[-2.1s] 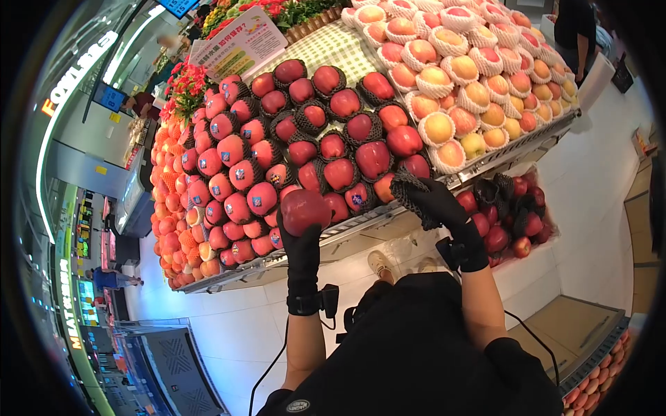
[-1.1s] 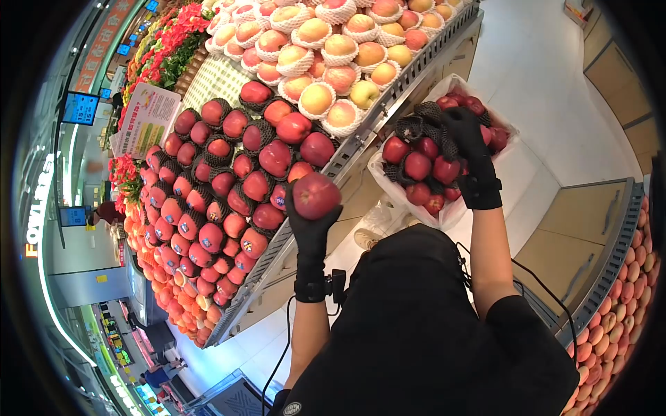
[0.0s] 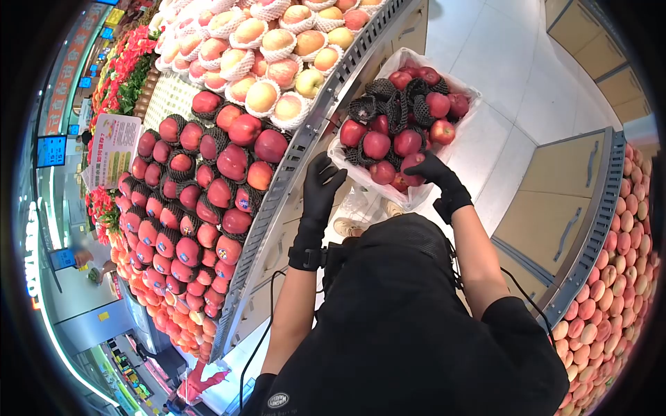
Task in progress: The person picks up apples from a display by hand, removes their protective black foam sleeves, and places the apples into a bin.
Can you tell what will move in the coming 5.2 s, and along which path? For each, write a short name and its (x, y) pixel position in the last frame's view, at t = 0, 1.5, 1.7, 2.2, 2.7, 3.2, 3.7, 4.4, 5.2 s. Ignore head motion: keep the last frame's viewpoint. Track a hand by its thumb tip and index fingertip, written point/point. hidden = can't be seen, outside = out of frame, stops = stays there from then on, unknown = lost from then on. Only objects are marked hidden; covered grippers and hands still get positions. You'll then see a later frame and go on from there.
dark red apple: (413, 168) (408, 182) (408, 182) (408, 182) hidden hidden hidden hidden hidden
left hand: (342, 174)/(326, 155) (236, 228)/(246, 229) (248, 249)/(241, 243) (219, 252)/(210, 243) (188, 254)/(195, 251) (187, 252)/(189, 251) (177, 249)/(179, 246) stops
right hand: (405, 171)/(417, 151) (368, 115)/(375, 127) (346, 110)/(352, 119) (305, 121)/(318, 132) (262, 136)/(267, 134) (249, 152)/(253, 155) (209, 143)/(215, 148) (158, 147)/(153, 135) (151, 162)/(135, 147)

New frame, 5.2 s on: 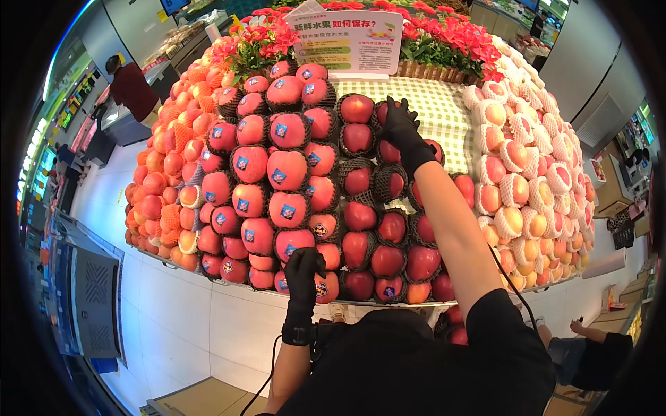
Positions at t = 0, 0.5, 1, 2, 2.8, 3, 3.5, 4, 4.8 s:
dark red apple: (388, 112) (391, 111) (408, 108) (391, 218) (394, 224) (397, 233) (390, 244) (397, 239) (397, 236)
black foam net sleeve: (377, 119) (382, 113) (396, 106) (375, 201) (378, 202) (386, 206) (390, 218) (392, 210) (398, 206)
left hand: (310, 252)/(315, 255) (308, 253)/(313, 255) (314, 248)/(319, 251) (386, 233)/(383, 216) (377, 243)/(372, 219) (373, 240)/(369, 214) (362, 224)/(366, 217) (364, 227)/(359, 215) (397, 262)/(380, 217)
right hand: (381, 137)/(390, 100) (381, 129)/(394, 104) (395, 122)/(418, 96) (407, 230)/(423, 201) (401, 242)/(407, 209) (403, 252)/(415, 212) (393, 275)/(400, 219) (398, 266)/(410, 215) (420, 232)/(420, 210)

